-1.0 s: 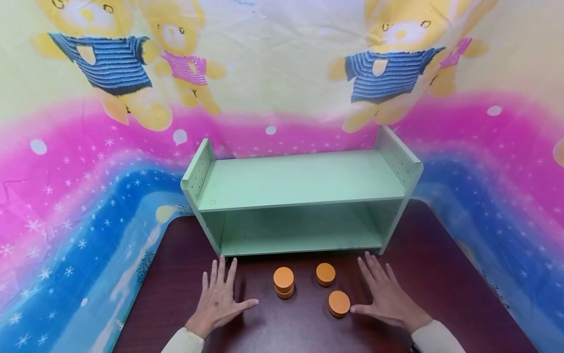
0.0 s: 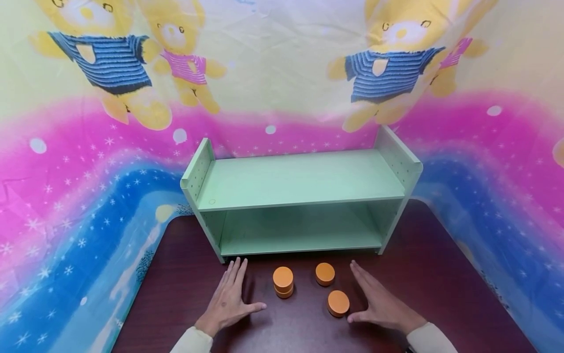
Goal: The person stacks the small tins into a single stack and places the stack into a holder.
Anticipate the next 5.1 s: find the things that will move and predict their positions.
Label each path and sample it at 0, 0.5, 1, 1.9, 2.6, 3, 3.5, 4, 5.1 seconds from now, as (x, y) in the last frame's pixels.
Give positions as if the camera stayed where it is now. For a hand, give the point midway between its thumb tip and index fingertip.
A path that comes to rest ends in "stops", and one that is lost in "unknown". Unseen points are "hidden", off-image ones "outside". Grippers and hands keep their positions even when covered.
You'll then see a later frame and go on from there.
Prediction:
small round orange tin: (338, 303) (338, 303) (338, 303) (338, 303) (338, 303) (338, 302) (338, 301) (335, 299) (327, 292)
left hand: (257, 283) (263, 284) (268, 283) (280, 281) stops
right hand: (352, 291) (350, 293) (347, 297) (342, 300) (343, 302) (343, 302) (343, 301) (341, 299) (332, 292)

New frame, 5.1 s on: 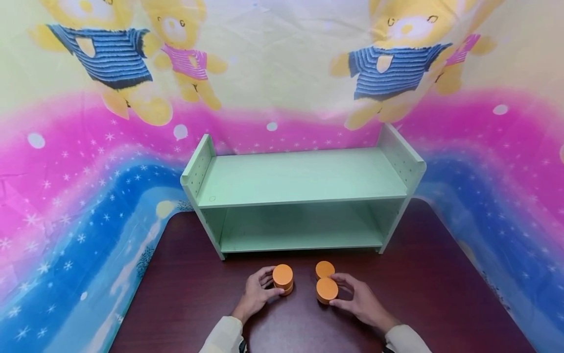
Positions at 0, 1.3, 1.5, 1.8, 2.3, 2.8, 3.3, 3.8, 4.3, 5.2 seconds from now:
small round orange tin: (327, 290) (318, 277) (317, 275) (315, 273) (311, 270) (306, 267) (302, 265) (298, 265) (295, 265) (288, 267)
right hand: (332, 291) (324, 278) (322, 276) (321, 273) (317, 271) (312, 268) (308, 267) (305, 266) (301, 266) (294, 268)

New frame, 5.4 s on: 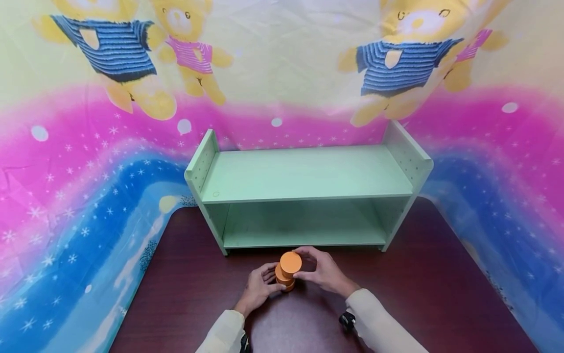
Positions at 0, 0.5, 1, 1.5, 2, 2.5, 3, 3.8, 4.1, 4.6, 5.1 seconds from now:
right hand: (296, 265) (293, 265) (291, 266) (290, 266) (290, 267) (289, 267) (289, 267) (294, 269) (297, 269) (302, 270) (308, 269)

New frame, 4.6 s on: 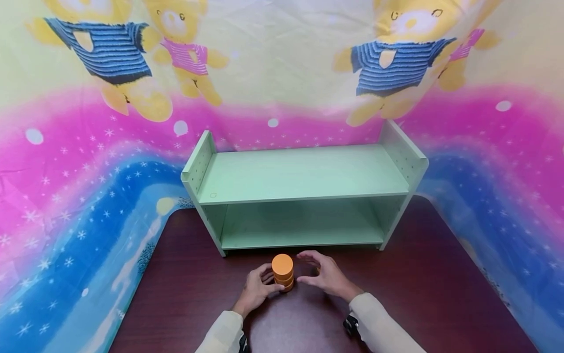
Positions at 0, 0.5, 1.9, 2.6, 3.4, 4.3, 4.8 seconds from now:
right hand: (300, 270) (305, 269) (317, 267) (321, 266) (326, 265) stops

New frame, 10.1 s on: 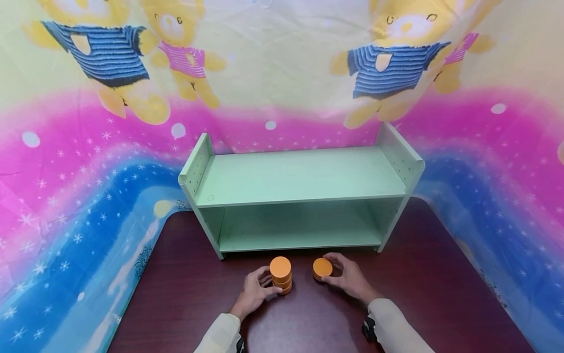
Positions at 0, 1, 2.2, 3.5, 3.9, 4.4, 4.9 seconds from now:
small round orange tin: (323, 269) (321, 265) (317, 260) (312, 254) (308, 252) (303, 253) (298, 253)
right hand: (325, 269) (323, 266) (320, 259) (314, 253) (311, 252) (306, 253) (300, 253)

